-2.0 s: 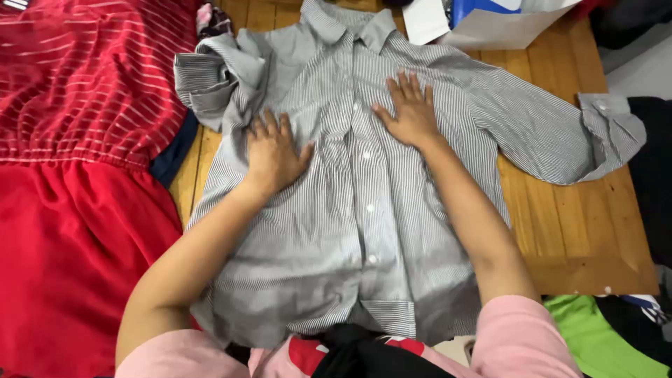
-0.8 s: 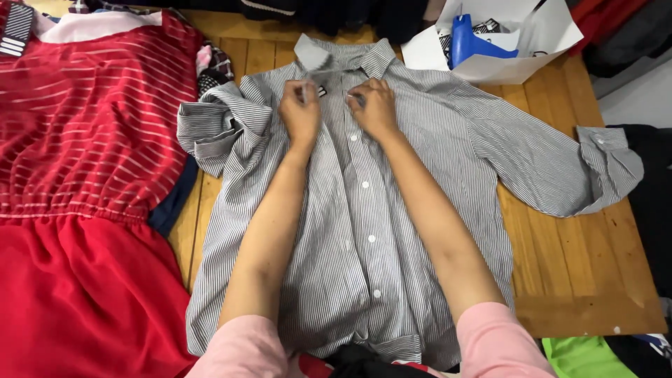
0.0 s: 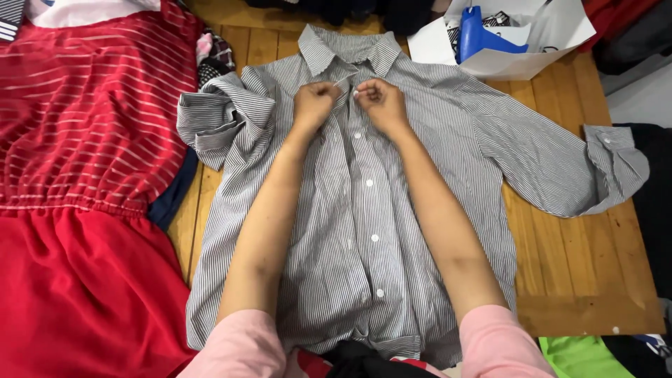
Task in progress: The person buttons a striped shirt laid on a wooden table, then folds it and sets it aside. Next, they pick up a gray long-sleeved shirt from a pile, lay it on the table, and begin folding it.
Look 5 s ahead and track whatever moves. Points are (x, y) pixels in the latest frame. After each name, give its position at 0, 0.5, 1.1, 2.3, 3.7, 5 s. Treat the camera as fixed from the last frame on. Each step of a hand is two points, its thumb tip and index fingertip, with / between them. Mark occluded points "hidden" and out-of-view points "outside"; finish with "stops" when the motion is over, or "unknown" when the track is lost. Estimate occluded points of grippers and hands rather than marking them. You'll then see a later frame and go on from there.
left hand: (339, 91)/(340, 87) (348, 89)/(348, 86) (352, 91)/(351, 85) (353, 91)/(353, 85) (348, 93)/(348, 84) (349, 95)/(350, 92)

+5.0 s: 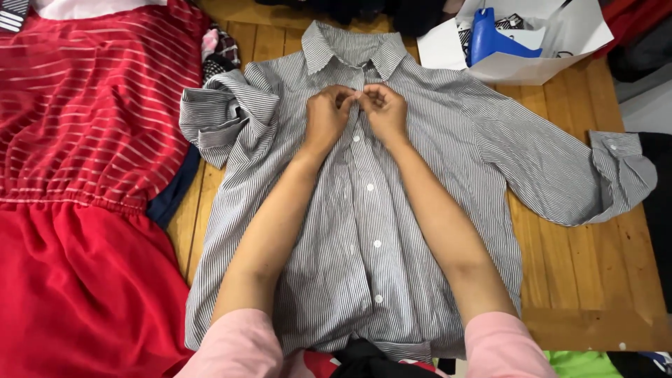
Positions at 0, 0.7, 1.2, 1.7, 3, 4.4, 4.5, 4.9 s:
gray striped button-up shirt: (368, 187) (366, 190) (362, 162) (360, 151) stops
left hand: (355, 99)/(355, 96) (341, 102)/(348, 97) (330, 69)/(321, 56) (347, 87)/(350, 84) (345, 96)/(344, 94) (347, 104)/(346, 101) (348, 104)/(348, 100) (351, 101)/(348, 98)
right hand: (356, 95)/(362, 90) (358, 97)/(357, 94) (364, 87)/(372, 63) (361, 94)/(361, 88) (354, 106)/(352, 102) (353, 103)/(351, 96) (355, 101)/(354, 94) (352, 95)/(356, 89)

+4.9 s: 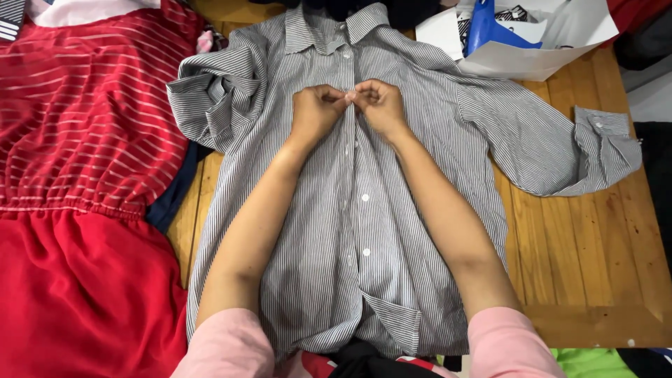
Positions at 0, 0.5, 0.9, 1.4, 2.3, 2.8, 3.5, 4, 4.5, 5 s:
gray striped button-up shirt: (357, 151) (358, 150) (356, 150) (356, 151) (355, 132) (352, 128) (352, 140) (351, 143) stops
left hand: (349, 99)/(346, 96) (339, 97)/(339, 97) (340, 97)/(344, 94) (332, 102)/(311, 71) (339, 67)/(332, 47) (343, 66)/(337, 36) (349, 130)/(338, 123) (336, 117)/(341, 115) (343, 126)/(342, 117) (341, 126)/(344, 116)
right hand: (350, 93)/(353, 87) (345, 103)/(347, 93) (348, 98)/(348, 89) (370, 110)/(371, 77) (355, 69)/(352, 57) (356, 68)/(353, 57) (359, 127)/(355, 118) (351, 131)/(351, 125) stops

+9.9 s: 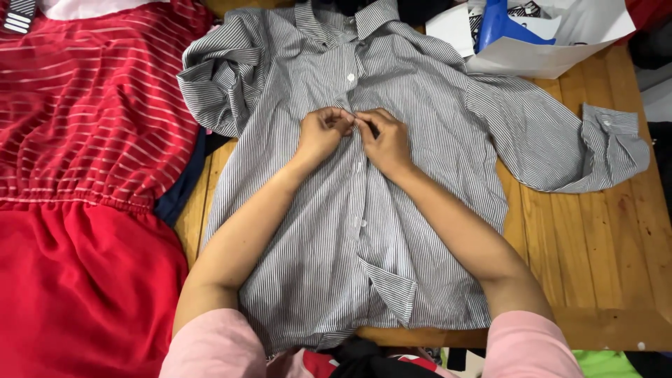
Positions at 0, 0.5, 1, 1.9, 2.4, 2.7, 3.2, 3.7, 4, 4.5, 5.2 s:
gray striped button-up shirt: (356, 143) (356, 141) (354, 143) (350, 99) (346, 100) (347, 100) (346, 104) stops
left hand: (352, 120)/(353, 118) (352, 120)/(353, 119) (351, 115)/(350, 96) (338, 69)/(332, 51) (361, 117)/(347, 112) (353, 138)/(339, 123) (341, 128)/(343, 124) (344, 128)/(346, 125) (341, 124)/(345, 122) (350, 132)/(349, 130) (339, 125)/(343, 123)
right hand: (358, 121)/(355, 116) (364, 119)/(361, 115) (363, 129)/(360, 130) (364, 70)/(374, 54) (360, 122)/(355, 114) (360, 127)/(356, 119) (355, 133)/(355, 127) (353, 128)/(353, 122) (352, 125)/(352, 119) (353, 124)/(355, 119) (345, 134)/(352, 116)

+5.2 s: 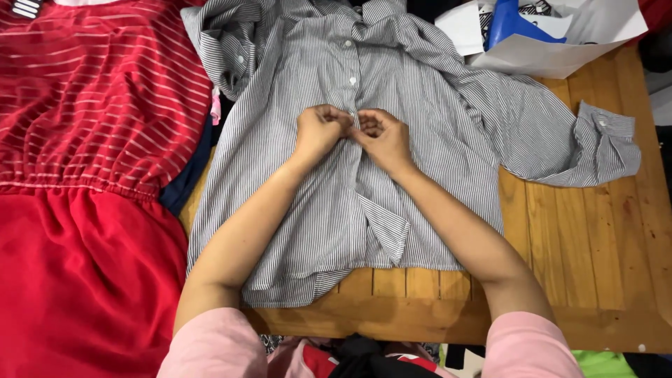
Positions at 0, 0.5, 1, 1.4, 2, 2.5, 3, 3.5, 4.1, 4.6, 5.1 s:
gray striped button-up shirt: (354, 103) (355, 104) (355, 104) (355, 103) (356, 102) (353, 107) (353, 97) (353, 81) (352, 90) stops
left hand: (346, 121)/(350, 119) (349, 120)/(351, 119) (354, 117)/(354, 119) (361, 118)/(357, 118) (355, 118)/(359, 117) (354, 117)/(350, 111) (359, 132)/(348, 100) (362, 119)/(350, 109) (337, 145)/(342, 131) (332, 142)/(335, 138) (343, 146)/(345, 144)
right hand: (351, 131)/(359, 112) (356, 121)/(357, 116) (361, 118)/(359, 116) (363, 113)/(363, 111) (368, 109)/(366, 106) (364, 119)/(363, 108) (363, 125)/(358, 102) (362, 94)/(363, 92) (348, 157)/(349, 137) (350, 155)/(350, 147) (354, 154)/(354, 149)

